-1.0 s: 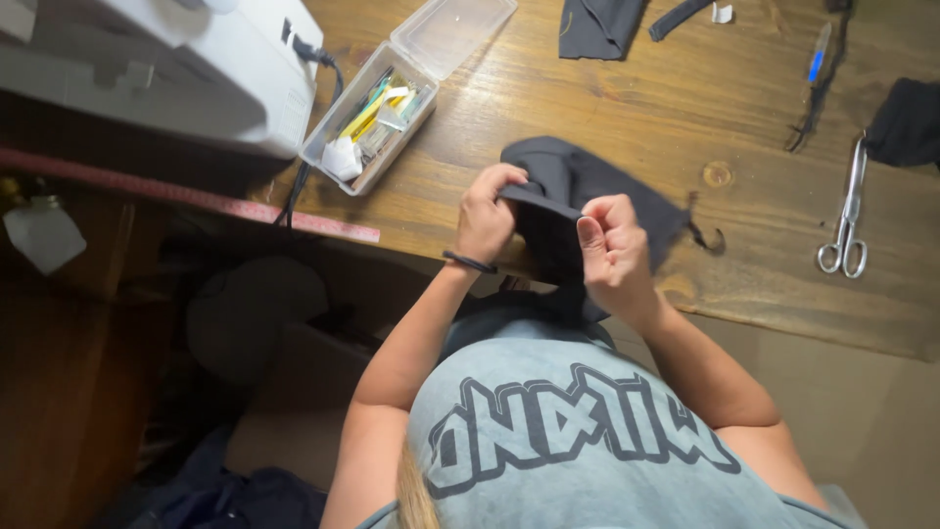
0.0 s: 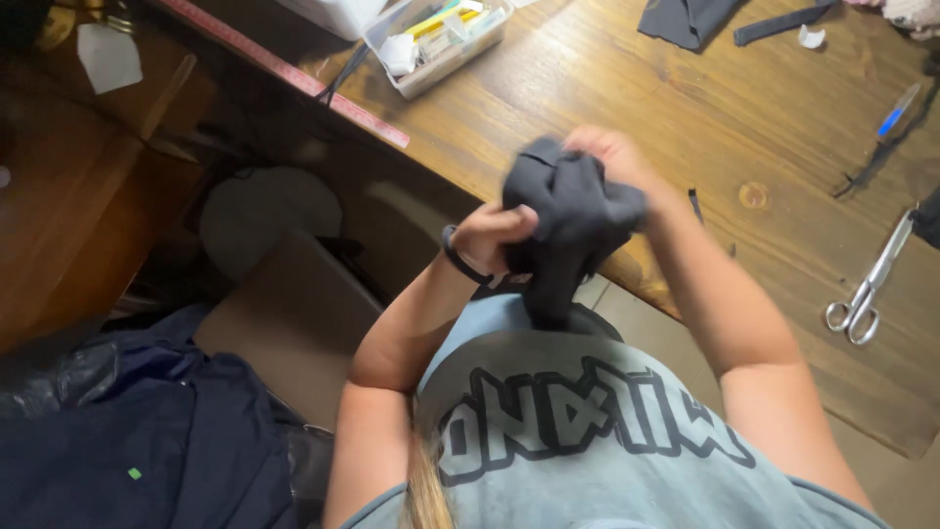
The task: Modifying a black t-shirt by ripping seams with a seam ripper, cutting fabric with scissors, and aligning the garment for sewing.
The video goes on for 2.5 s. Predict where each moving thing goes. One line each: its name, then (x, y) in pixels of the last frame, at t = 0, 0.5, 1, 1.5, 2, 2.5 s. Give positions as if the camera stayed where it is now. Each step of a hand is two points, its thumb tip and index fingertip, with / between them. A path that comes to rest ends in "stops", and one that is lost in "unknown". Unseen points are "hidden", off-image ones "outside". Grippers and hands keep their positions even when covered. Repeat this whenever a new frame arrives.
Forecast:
black t-shirt fabric piece: (566, 217) (518, 212) (568, 178) (602, 146) (596, 136) (423, 168)
left hand: (545, 226)/(548, 225) (532, 204)/(539, 181) (584, 142)/(592, 131) (606, 121)/(623, 113) (558, 107)/(558, 88) (308, 170)/(298, 154)
right hand: (582, 163)/(573, 153) (546, 230)/(555, 188) (617, 167)/(618, 149) (663, 123)/(673, 108) (692, 122)/(689, 122) (537, 157)/(529, 138)

